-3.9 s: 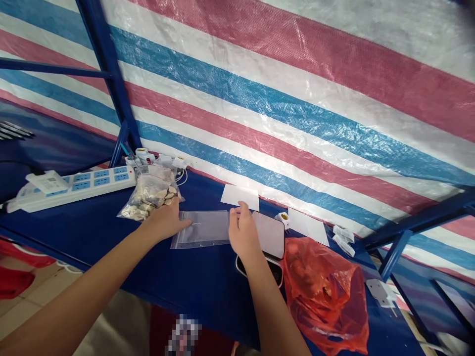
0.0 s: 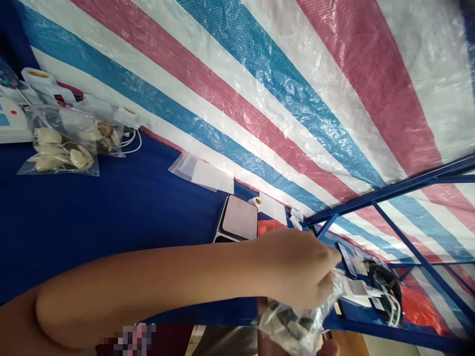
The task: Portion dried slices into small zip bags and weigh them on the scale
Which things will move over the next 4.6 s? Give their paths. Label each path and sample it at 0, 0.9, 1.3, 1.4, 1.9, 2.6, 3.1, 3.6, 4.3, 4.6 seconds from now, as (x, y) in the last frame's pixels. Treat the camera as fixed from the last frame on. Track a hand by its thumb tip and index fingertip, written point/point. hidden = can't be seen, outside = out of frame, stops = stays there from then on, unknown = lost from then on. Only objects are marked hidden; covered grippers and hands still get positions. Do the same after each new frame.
clear zip bag of dried slices: (297, 318) (345, 323) (342, 320) (334, 313) (304, 297) (291, 250) (291, 250) (287, 252) (307, 240) (317, 266)
red plastic bag: (270, 227) (285, 261) (288, 263) (286, 263) (283, 276) (284, 274) (283, 276) (284, 275) (292, 264) (298, 282)
left hand: (331, 280)/(318, 280) (277, 288)/(270, 282) (288, 251)/(285, 252) (288, 245)/(290, 245) (309, 246)/(293, 251) (292, 244)/(297, 230) (291, 247)/(301, 232) (287, 239)/(294, 228) (297, 226)/(305, 221) (307, 263)/(304, 258)
right hand: (264, 296)/(271, 273) (353, 335)/(343, 327) (332, 335)/(350, 326) (334, 327)/(356, 324) (301, 306)/(318, 294) (294, 251)/(288, 236) (293, 252)/(291, 242) (297, 245)/(295, 242) (321, 228)/(318, 231) (339, 258)/(337, 260)

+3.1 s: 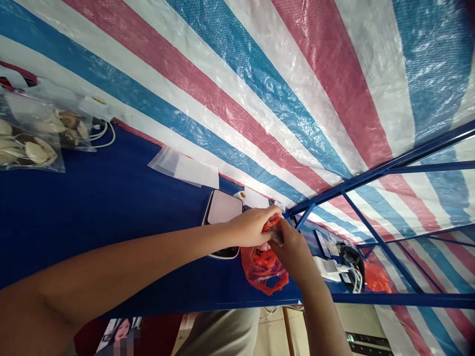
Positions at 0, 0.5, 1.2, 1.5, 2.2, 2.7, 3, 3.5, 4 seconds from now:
clear zip bag of dried slices: (272, 238) (269, 240) (286, 228) (296, 250) (273, 287) (85, 246) (96, 238) (94, 241) (96, 243)
red plastic bag: (264, 260) (265, 260) (271, 249) (275, 263) (269, 252) stops
left hand: (271, 233)/(280, 220) (268, 227)/(274, 217) (276, 215)/(283, 210) (284, 246)/(282, 242) (262, 289)/(267, 249) (72, 219)/(79, 187) (76, 254)/(88, 219) (73, 256)/(86, 219) (37, 241)/(10, 210)
right hand: (274, 239)/(272, 231) (277, 231)/(275, 230) (297, 216)/(295, 218) (311, 240)/(310, 242) (313, 270)/(304, 270) (126, 239)/(131, 209) (74, 259)/(108, 214) (75, 249)/(113, 208) (167, 211)/(168, 203)

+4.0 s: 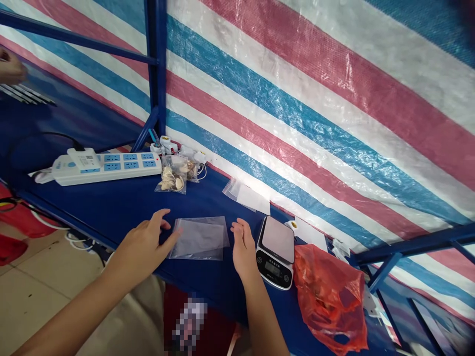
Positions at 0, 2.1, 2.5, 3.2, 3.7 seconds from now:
clear zip bag of dried slices: (199, 238) (205, 236) (207, 236) stops
left hand: (182, 229)/(172, 211) (191, 220)/(183, 212) (193, 226)/(184, 214) (198, 224)/(183, 214) (199, 230)/(189, 226)

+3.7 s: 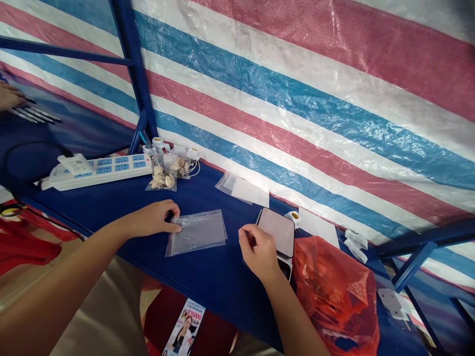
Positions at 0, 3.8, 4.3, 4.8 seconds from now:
clear zip bag of dried slices: (197, 232) (242, 186) stops
pair of clear zip bags of dried slices: (168, 171) (168, 171) (172, 168) (181, 158)
left hand: (184, 226)/(175, 222) (196, 174)/(196, 167) (183, 180)/(165, 162) (189, 165)/(169, 149)

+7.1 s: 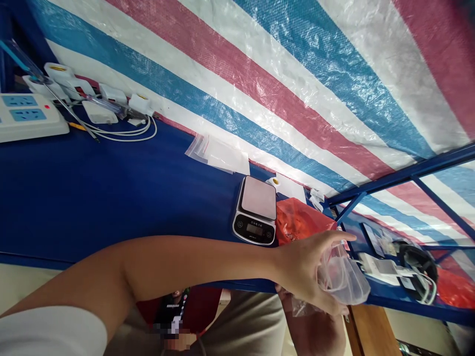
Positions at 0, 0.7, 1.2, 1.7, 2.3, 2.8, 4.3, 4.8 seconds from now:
pair of clear zip bags of dried slices: (335, 279) (341, 301) (376, 325) (378, 327) (373, 328) (380, 293) (320, 234) (322, 238)
red plastic bag: (304, 222) (304, 222) (308, 234) (307, 239) (303, 233) (309, 241) (305, 247) (305, 246)
left hand: (350, 330)/(355, 237) (359, 343)/(365, 301) (315, 269)/(323, 264) (310, 258)/(310, 250) (301, 231)/(306, 224) (327, 229)/(311, 233) (316, 232)/(325, 224) (319, 235)/(327, 223)
right hand: (334, 296)/(321, 265) (333, 290)/(325, 268) (380, 325)/(347, 289) (383, 336)/(356, 294) (385, 337)/(359, 301) (389, 313)/(378, 287) (313, 239)/(310, 227) (311, 238)/(332, 214)

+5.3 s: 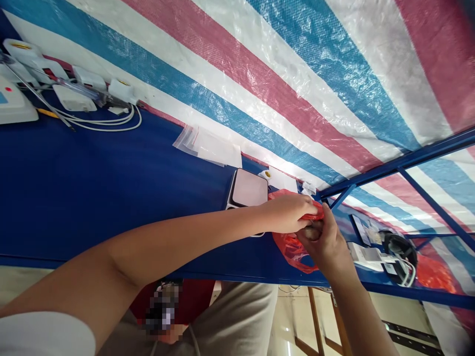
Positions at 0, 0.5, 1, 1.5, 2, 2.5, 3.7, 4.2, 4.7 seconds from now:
pair of clear zip bags of dried slices: (311, 229) (312, 229) (310, 231) (308, 232) (305, 239) (323, 235) (350, 206) (374, 189) (336, 245)
red plastic bag: (295, 238) (297, 237) (297, 238) (299, 240) (296, 240) (306, 239) (321, 224) (317, 207) (330, 203)
left hand: (311, 220)/(313, 224) (311, 216)/(304, 222) (313, 219)/(307, 223) (333, 204)/(322, 211) (335, 207)/(326, 214) (343, 200)/(332, 204) (328, 187)/(331, 180) (334, 167)/(334, 163) (296, 206)/(281, 186)
right hand: (298, 227)/(323, 204) (311, 230)/(315, 219) (313, 226)/(312, 219) (319, 227)/(319, 228) (316, 243)/(314, 247) (345, 231)/(346, 235) (381, 202)/(383, 197) (398, 194)/(395, 198) (360, 237)/(347, 232)

